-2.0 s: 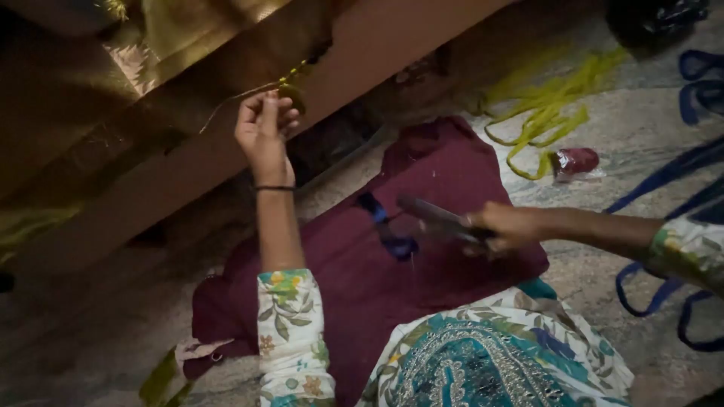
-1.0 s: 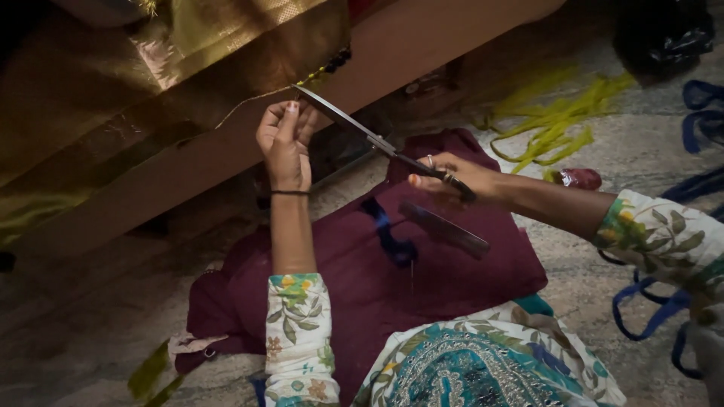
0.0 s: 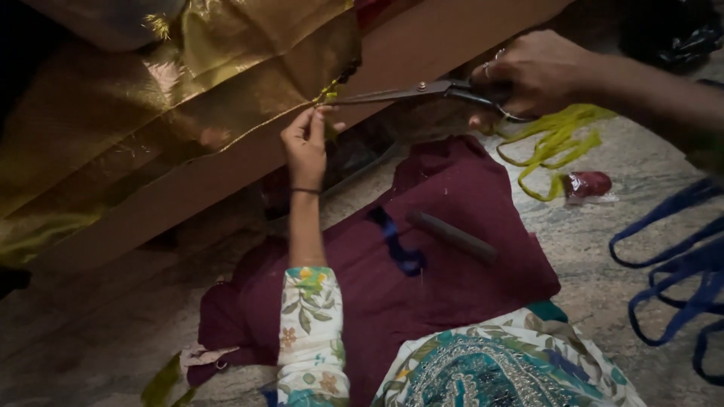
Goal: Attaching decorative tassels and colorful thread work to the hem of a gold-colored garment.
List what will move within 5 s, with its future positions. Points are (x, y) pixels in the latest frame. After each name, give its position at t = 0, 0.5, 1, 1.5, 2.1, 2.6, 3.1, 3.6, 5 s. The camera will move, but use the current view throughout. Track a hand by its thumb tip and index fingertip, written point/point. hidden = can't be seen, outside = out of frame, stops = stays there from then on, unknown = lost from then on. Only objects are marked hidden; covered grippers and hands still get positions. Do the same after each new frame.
black-handled scissors: (428, 88) (403, 85) (402, 93) (400, 98) (467, 281) hidden hidden hidden (490, 313)
gold silk garment: (187, 96) (185, 99) (184, 105) (180, 114) (199, 96) (199, 96) (199, 96) (190, 102) (180, 96)
small yellow thread bundle: (329, 125) (329, 131) (329, 135) (325, 142) (313, 141) (339, 156) (342, 276) stops
left hand: (320, 109)/(333, 107) (323, 116)/(338, 111) (325, 120)/(339, 136) (322, 126)/(333, 137) (315, 134)/(328, 131) (332, 159)/(343, 154) (333, 173)/(331, 173) (313, 114)/(318, 116) (299, 116)/(308, 106)
right hand: (479, 120)/(477, 84) (461, 122)/(464, 78) (458, 124)/(475, 82) (468, 130)/(481, 83) (508, 307)/(517, 276) (368, 188)/(371, 192) (395, 263)/(392, 282) (363, 267)/(371, 276) (374, 96)/(376, 94)

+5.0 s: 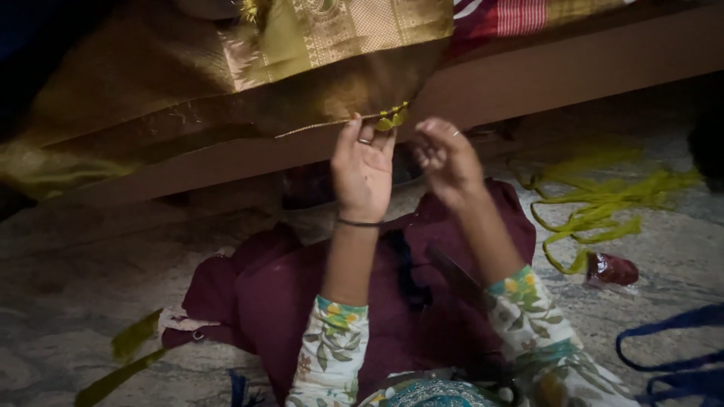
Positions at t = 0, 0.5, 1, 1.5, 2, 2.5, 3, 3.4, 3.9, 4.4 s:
gold silk garment: (260, 79) (270, 74) (283, 75) (278, 70) (272, 70) (290, 77) (271, 76) (270, 74) (251, 82) (245, 79)
dark blue thread bundle: (406, 272) (406, 272) (406, 272) (406, 272) (406, 272) (406, 272) (410, 258) (409, 250) (393, 191) (389, 178)
left hand: (352, 121)/(363, 114) (361, 111)/(379, 103) (416, 119)/(417, 117) (356, 120)/(389, 111) (382, 121)/(385, 119) (397, 122)/(403, 119) (356, 106)/(374, 99) (403, 118)/(409, 115) (360, 121)/(363, 123) (365, 123)/(367, 128)
right hand: (428, 123)/(429, 122) (473, 77)/(471, 80) (471, 73)/(472, 76) (468, 74)/(466, 77) (415, 112)/(413, 109) (420, 117)/(426, 105) (430, 306)/(422, 305) (424, 292)/(417, 285) (398, 167)/(394, 159) (383, 140)/(380, 137)

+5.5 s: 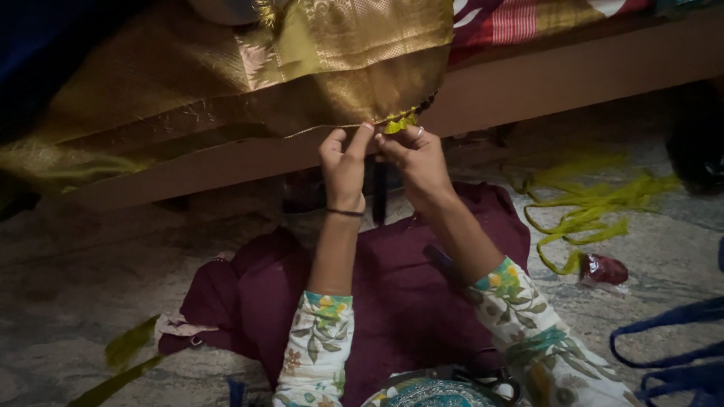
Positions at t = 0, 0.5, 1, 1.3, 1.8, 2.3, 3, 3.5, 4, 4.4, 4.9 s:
dark blue thread bundle: (380, 190) (383, 180) (380, 177) (376, 177) (365, 144) (376, 134) (409, 60) (411, 60) (429, 102) (377, 171) (360, 152)
left hand: (367, 124)/(370, 130) (379, 121)/(375, 127) (368, 99)/(382, 99) (372, 96)/(386, 118) (395, 129)/(394, 115) (377, 123)/(389, 120) (382, 125)/(401, 110) (395, 120)/(400, 108) (377, 130)/(369, 134) (374, 130)/(361, 145) (365, 143)/(354, 150)
right hand: (380, 139)/(376, 133) (393, 126)/(419, 90) (380, 125)/(372, 121) (385, 124)/(374, 127) (399, 116)/(395, 106) (397, 78)/(391, 75) unknown

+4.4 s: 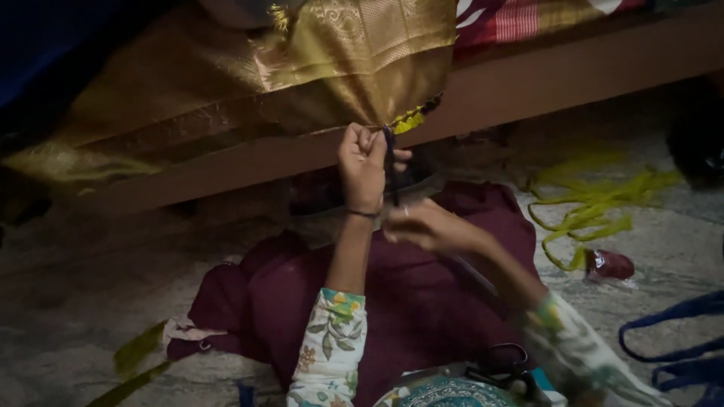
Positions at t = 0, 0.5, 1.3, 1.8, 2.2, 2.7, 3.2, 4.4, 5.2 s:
gold silk garment: (266, 79) (264, 85) (266, 83) (267, 74) (264, 74) (266, 78) (281, 84) (276, 73) (267, 65)
dark blue thread bundle: (390, 167) (374, 150) (379, 160) (394, 159) (385, 147) (385, 161) (390, 163) (403, 169) (392, 159)
dark comb: (481, 279) (481, 279) (481, 279) (456, 269) (459, 127) (455, 172) (453, 154) (425, 262) (425, 262)
left hand: (380, 130)/(368, 145) (371, 143)/(361, 150) (377, 126)/(384, 131) (378, 120)/(385, 126) (377, 121)/(381, 121) (376, 122)/(381, 124) (390, 130)/(398, 132) (379, 143)/(379, 140) (386, 128)/(384, 123)
right hand: (392, 237)/(391, 233) (376, 126)/(372, 129) (438, 211)/(445, 191) (453, 264)/(452, 251) (423, 140)/(406, 124) (440, 166)/(424, 148) (432, 140)/(423, 140) (397, 140)/(385, 144) (401, 95)/(397, 87)

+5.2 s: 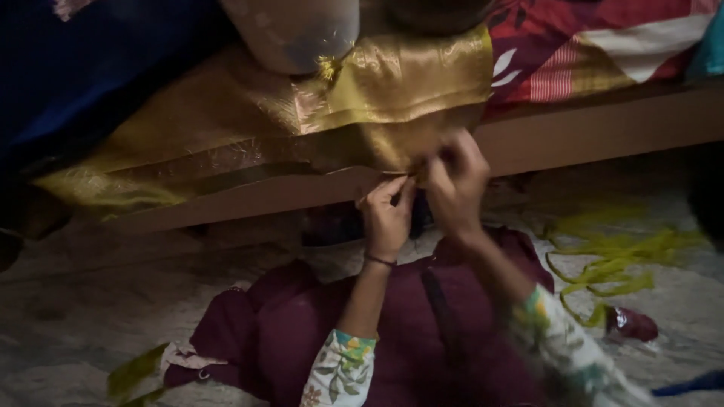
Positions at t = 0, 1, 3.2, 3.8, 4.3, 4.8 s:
gold silk garment: (305, 113) (306, 112) (294, 118) stops
dark blue thread bundle: (416, 209) (415, 200) (399, 202) (391, 205) stops
left hand: (413, 180)/(411, 174) (410, 175)/(412, 177) (399, 178)/(398, 177) (389, 179)/(386, 175) (389, 177)/(385, 170) (389, 177)/(390, 170)
right hand: (432, 153)/(429, 145) (357, 72)/(353, 70) unknown

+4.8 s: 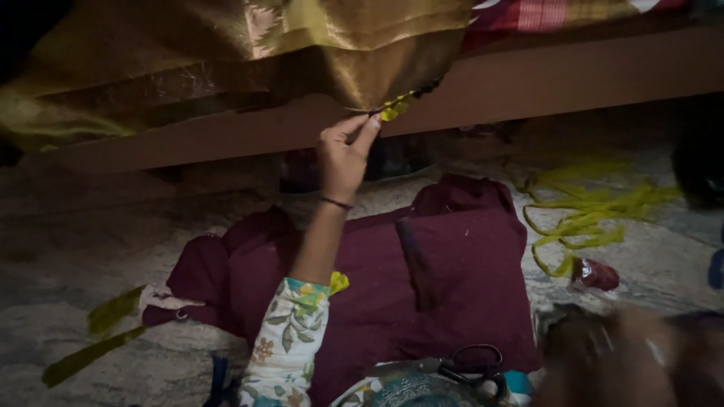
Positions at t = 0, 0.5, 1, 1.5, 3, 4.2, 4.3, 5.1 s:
gold silk garment: (266, 51) (270, 57) (280, 59) (278, 58) (273, 53) (279, 57) (279, 59) (268, 57)
dark blue thread bundle: (376, 153) (376, 156) (383, 153) (400, 163) (381, 147) (390, 153) stops
left hand: (375, 119)/(377, 112) (372, 126)/(382, 126) (383, 125)/(380, 124) (386, 134)/(385, 129) (381, 126)/(372, 118) (381, 128)/(374, 122) (381, 129)/(375, 124) (379, 127)/(384, 125)
right hand: outside (386, 123)/(390, 118) (416, 89)/(404, 94) (348, 107)/(364, 105) (354, 96)/(366, 96) (357, 104)/(370, 100) (355, 108)/(364, 102) (387, 130)/(382, 121)

